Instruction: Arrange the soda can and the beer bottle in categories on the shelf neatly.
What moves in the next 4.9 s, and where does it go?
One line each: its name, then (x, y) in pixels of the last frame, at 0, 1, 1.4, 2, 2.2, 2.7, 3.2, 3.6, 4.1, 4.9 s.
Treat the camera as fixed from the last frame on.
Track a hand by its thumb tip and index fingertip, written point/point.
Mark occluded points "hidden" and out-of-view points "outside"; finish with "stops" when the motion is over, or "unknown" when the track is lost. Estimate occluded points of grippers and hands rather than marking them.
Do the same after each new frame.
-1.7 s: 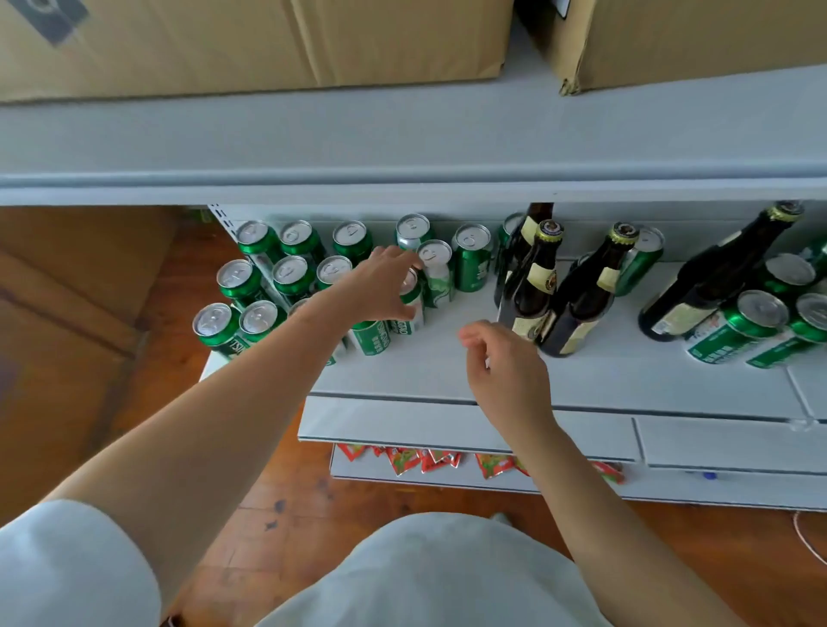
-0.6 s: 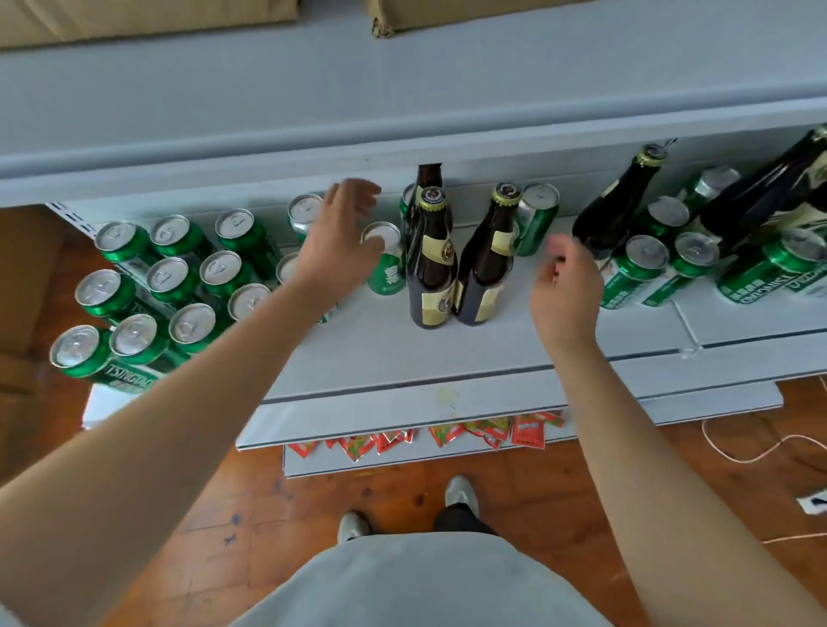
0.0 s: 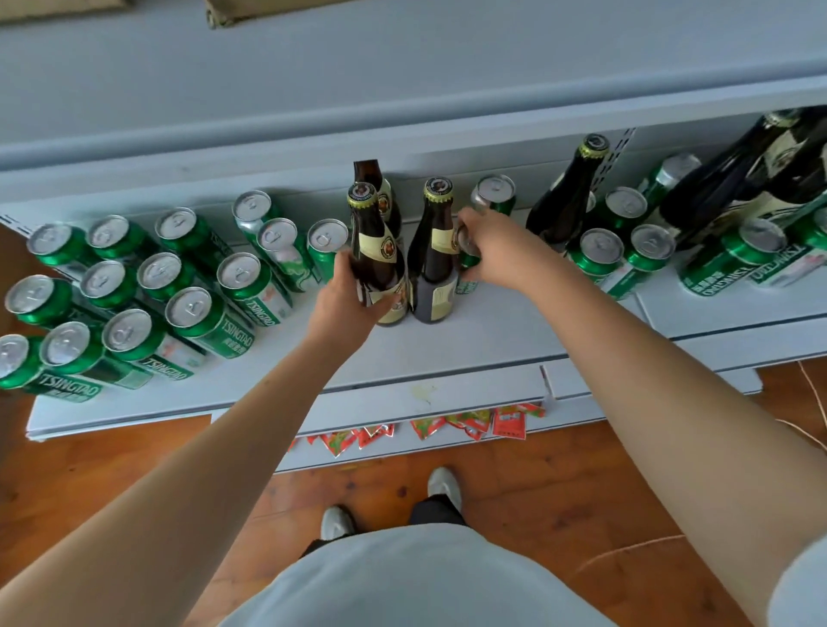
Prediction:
green and silver soda can: (286, 253) (286, 253) (286, 253) (283, 240) (258, 229) (464, 346) (519, 277) (506, 282) stops
green Sprite can: (328, 248) (328, 248) (313, 277) (304, 271) (332, 309) (558, 338) (553, 297) stops
green Tsingtao can: (468, 252) (270, 329) (266, 322) stops
green Tsingtao can: (594, 255) (594, 255) (594, 255) (594, 255) (594, 255) (594, 255) (594, 255) (600, 255) (615, 280) (296, 239)
green Tsingtao can: (638, 260) (638, 260) (638, 260) (638, 260) (638, 260) (638, 260) (638, 260) (633, 261) (689, 285) (333, 312)
left hand: (395, 295)/(361, 264) (187, 351)/(177, 322) (243, 264)/(229, 223) (284, 258)/(283, 203) (265, 244)/(255, 198) (478, 373)/(481, 297) (523, 298)/(510, 246) (624, 256)/(618, 221) (630, 293)/(631, 241) (298, 257)/(280, 202)
right hand: (464, 280)/(464, 234) (254, 354)/(264, 300) (310, 255)/(282, 193) (309, 278)/(314, 236) (317, 325)/(352, 265) (545, 349)/(587, 311) (543, 302)/(559, 253) (624, 268)/(658, 223) (674, 304)/(703, 263) (325, 337)/(331, 275)

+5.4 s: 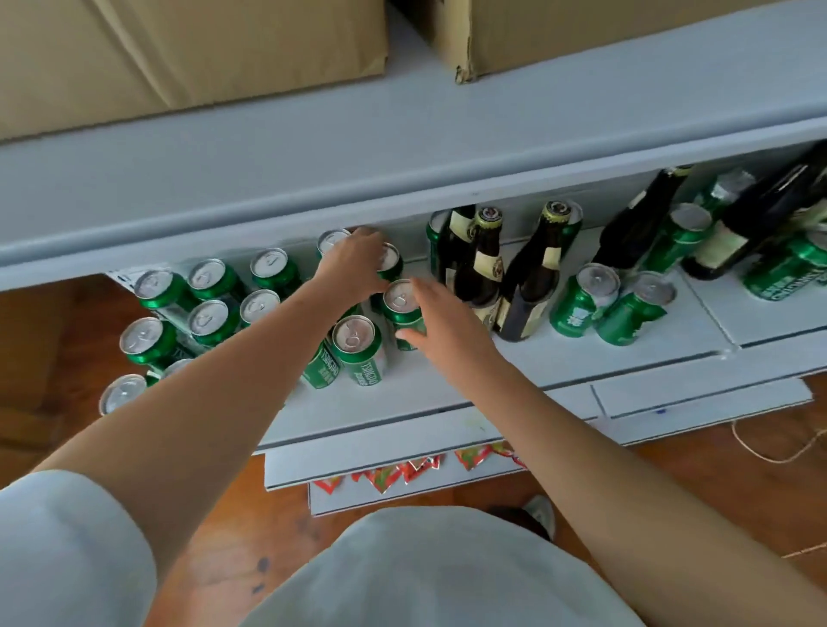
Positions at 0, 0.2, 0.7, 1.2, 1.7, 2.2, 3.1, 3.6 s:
green Tsingtao can: (437, 237) (437, 237) (437, 237) (437, 237) (437, 237) (437, 237) (443, 265) (403, 240)
brown beer bottle with cream label: (481, 269) (481, 269) (483, 277) (482, 269) (548, 255) (558, 246) (566, 231) (566, 231)
brown beer bottle with cream label: (531, 274) (531, 274) (533, 261) (521, 232) (519, 214) stops
brown beer bottle with cream label: (456, 246) (456, 246) (456, 246) (456, 246) (456, 246) (489, 236) (514, 227) (514, 227)
left hand: (388, 287)/(383, 242) (368, 261)/(370, 230) (504, 254)/(480, 253) (513, 294)/(469, 260) (510, 275)/(490, 249) (516, 249)/(474, 230) (421, 322)/(426, 314) (401, 328)/(386, 299)
right hand: (400, 327)/(413, 284) (538, 281)/(544, 271) (521, 225)/(538, 221) (532, 189)/(546, 200) (535, 246)/(561, 228) (585, 208)/(607, 197) (448, 233)/(443, 207) (384, 240)/(422, 219)

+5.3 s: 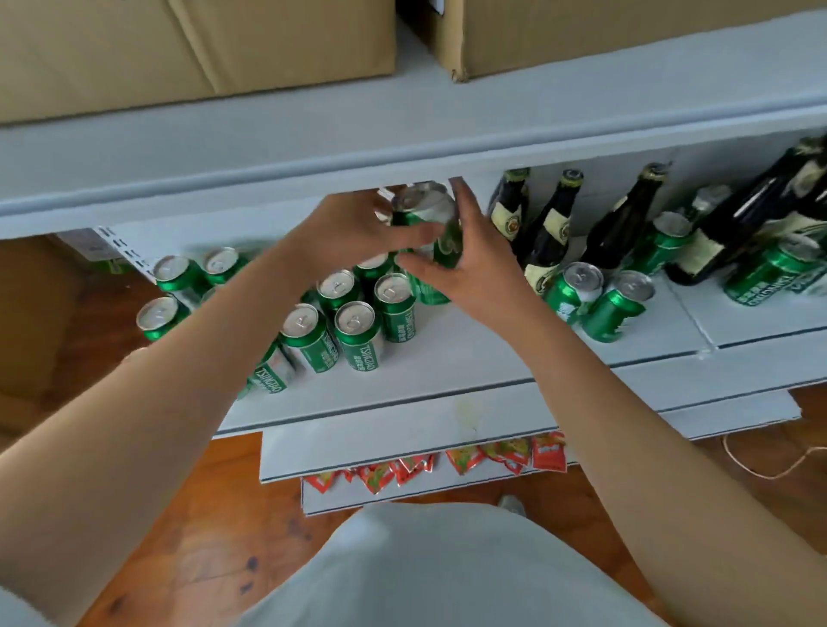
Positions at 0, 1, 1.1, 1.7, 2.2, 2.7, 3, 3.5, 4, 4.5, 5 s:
green soda can: (426, 239) (670, 301) stops
green Tsingtao can: (662, 242) (662, 242) (659, 244) (727, 217) (578, 279) (492, 280) (402, 274) (326, 261) (460, 293) (442, 314) (441, 314)
green Tsingtao can: hidden (656, 237) (656, 237) (645, 235) (636, 233) (780, 192) (507, 281) (428, 265) stops
left hand: (450, 235)/(426, 206) (656, 334)/(654, 275) (669, 337)/(675, 281) (791, 256)/(750, 191) (650, 278)/(617, 264) (540, 261)/(506, 253) (436, 256)/(400, 237) (345, 256)/(311, 238) (414, 250)/(413, 254) (451, 285)/(446, 253) (588, 221)/(556, 203)
right hand: (402, 259)/(447, 185) (726, 284)/(713, 228) (712, 244)/(699, 198) (767, 214)/(779, 174) (630, 261)/(614, 214) (750, 196)/(775, 164) (489, 287)/(506, 229) (418, 276)/(429, 241) (436, 313)/(464, 275) (453, 328)/(472, 293) (614, 216)/(626, 211)

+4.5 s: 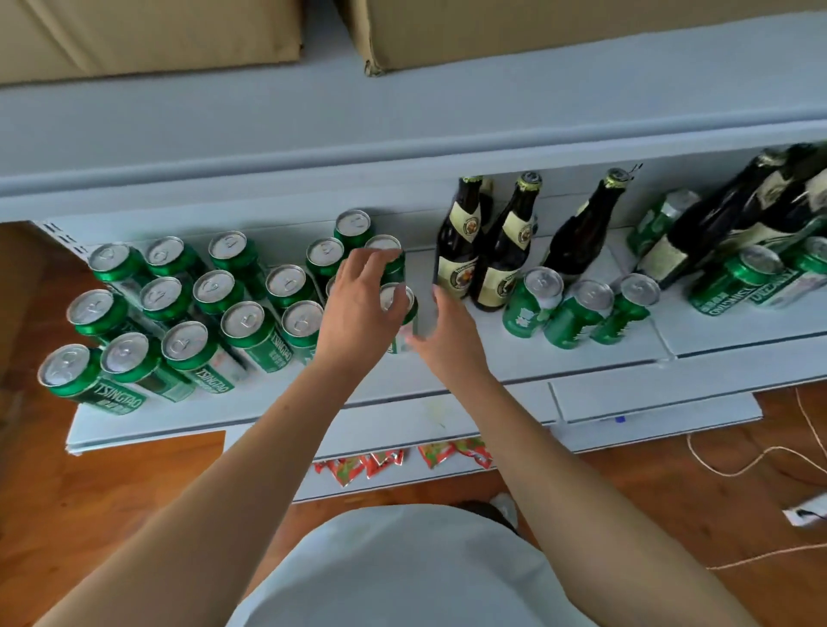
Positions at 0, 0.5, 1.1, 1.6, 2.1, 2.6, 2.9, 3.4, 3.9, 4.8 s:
green and silver soda can: (532, 301) (532, 301) (532, 301) (538, 297) (552, 277) (559, 260) (563, 242) (560, 226) stops
green Sprite can: (578, 313) (578, 313) (578, 313) (578, 313) (578, 313) (595, 286) (601, 262) (606, 222) stops
green soda can: (625, 308) (625, 308) (625, 308) (625, 308) (625, 308) (625, 308) (625, 308) (601, 289) (574, 258) (573, 258)
green soda can: (531, 231) (531, 231) (531, 231) (527, 234) (695, 197) (721, 301) (674, 294) (639, 272) (608, 261) (619, 259)
dark beer bottle: (583, 229) (583, 235) (622, 216) (630, 199) stops
dark beer bottle: (704, 222) (704, 222) (704, 222) (704, 222) (704, 222) (704, 222) (704, 222) (704, 222) (704, 222) (664, 246)
left hand: (400, 287)/(397, 253) (545, 225)/(514, 205) (535, 230)/(499, 219) (572, 317)/(517, 299) (601, 268)/(530, 286) (606, 267)/(540, 274) (610, 244)/(547, 257) (622, 300)/(573, 295) (592, 281)/(547, 268) (694, 274)/(654, 245)
right hand: (407, 330)/(429, 294) (575, 220)/(588, 215) (640, 170)/(648, 169) (524, 250)/(512, 203) (690, 206)/(716, 168) (699, 305)/(736, 266) (655, 299)/(684, 262) (624, 269)/(644, 247) (602, 261)/(613, 253) (725, 209)/(707, 207)

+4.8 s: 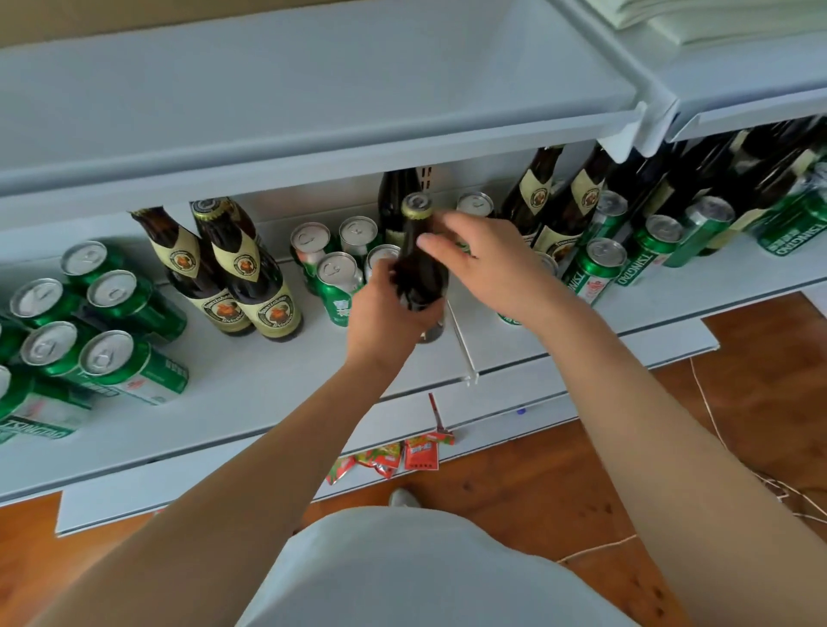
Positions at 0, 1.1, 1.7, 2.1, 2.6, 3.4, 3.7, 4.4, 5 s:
dark beer bottle: (420, 265) (395, 262) (472, 233) (445, 222) (445, 213) stops
green Tsingtao can: (517, 286) (517, 286) (517, 286) (517, 286) (517, 286) (427, 333) (138, 421) outside hidden
green Tsingtao can: (594, 270) (594, 270) (594, 270) (594, 270) (594, 270) (487, 312) (267, 371) (184, 340) hidden
left hand: (441, 297)/(405, 265) (415, 287)/(386, 253) (403, 253)/(376, 221) (402, 272)/(363, 234) (479, 305)/(463, 272) (435, 345)/(391, 311) (208, 399)/(151, 386) (89, 403)/(21, 410) (533, 305)/(536, 274)
right hand: (423, 231)/(428, 225) (466, 240)/(469, 201) (449, 181)/(479, 194) (443, 164)/(453, 177) (608, 285)/(627, 268) (466, 343)/(482, 292) (251, 410)/(266, 344) (191, 366)/(219, 337) (622, 266)/(674, 248)

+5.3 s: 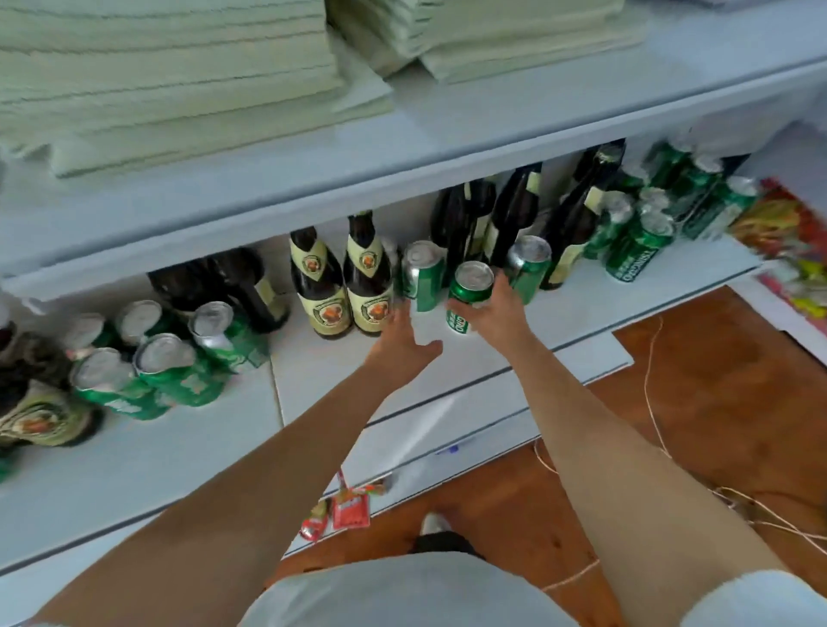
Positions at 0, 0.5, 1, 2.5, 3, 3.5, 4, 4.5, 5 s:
green Tsingtao can: (469, 296) (458, 327) (395, 330) (550, 268) (622, 268) (521, 317) outside outside outside
green Tsingtao can: (640, 246) (640, 246) (640, 246) (637, 249) (604, 266) (540, 276) (84, 459) outside outside
left hand: (441, 343)/(410, 295) (479, 337)/(456, 316) (416, 343)/(394, 322) (575, 303)/(548, 256) (655, 281)/(607, 264) (543, 324)/(504, 302) outside outside outside
right hand: (445, 303)/(482, 276) (534, 284)/(548, 289) (433, 256)/(423, 231) (637, 246)/(684, 219) (628, 264)/(650, 240) (595, 264)/(581, 234) outside outside outside

